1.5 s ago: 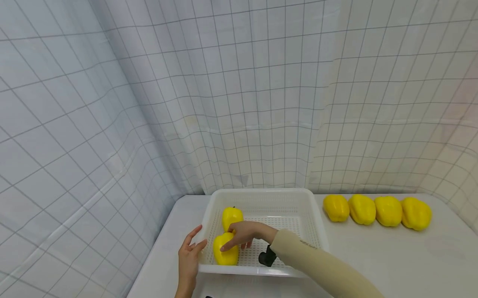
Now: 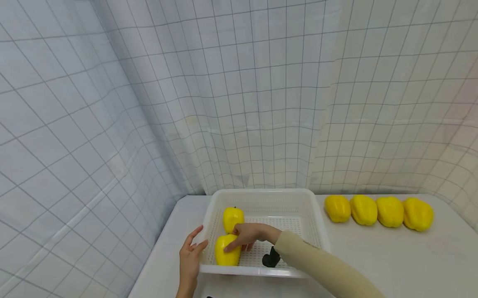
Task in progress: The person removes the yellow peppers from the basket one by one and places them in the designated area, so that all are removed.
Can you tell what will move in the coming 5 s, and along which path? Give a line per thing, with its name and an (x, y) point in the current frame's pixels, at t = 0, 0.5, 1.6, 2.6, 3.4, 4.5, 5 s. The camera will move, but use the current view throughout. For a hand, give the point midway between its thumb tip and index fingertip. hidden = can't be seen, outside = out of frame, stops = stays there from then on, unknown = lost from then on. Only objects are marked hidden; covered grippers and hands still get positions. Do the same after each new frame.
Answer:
yellow bell pepper: (228, 250) (228, 249) (238, 229) (267, 206) (308, 206) (345, 226) (348, 234)
right hand: (223, 244) (223, 242) (232, 220) (262, 196) (304, 195) (344, 213) (346, 223)

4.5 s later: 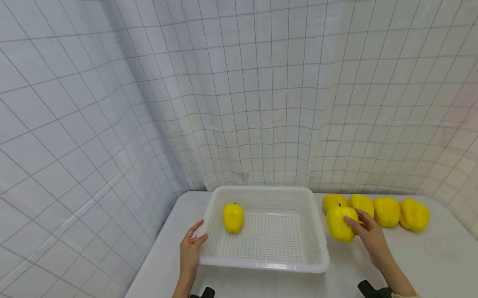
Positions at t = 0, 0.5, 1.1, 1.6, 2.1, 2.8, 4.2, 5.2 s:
yellow bell pepper: (342, 223) (344, 232) stops
right hand: (341, 211) (343, 221) (343, 224) (342, 224) (342, 225) (343, 225) (332, 208) (258, 207)

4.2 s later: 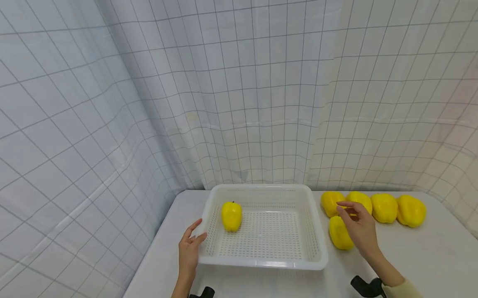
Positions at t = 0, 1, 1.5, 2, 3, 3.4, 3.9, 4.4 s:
right hand: (330, 206) (257, 205) (236, 205) (226, 204) (222, 208) (222, 211) (223, 213) (227, 215)

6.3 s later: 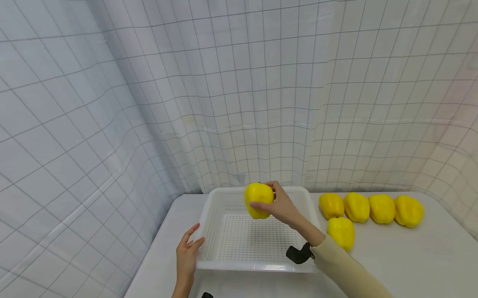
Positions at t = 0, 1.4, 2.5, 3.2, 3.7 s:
yellow bell pepper: (259, 200) (347, 213) (370, 227) (368, 233) (367, 233)
right hand: (250, 195) (340, 207) (367, 221) (365, 226) (364, 227)

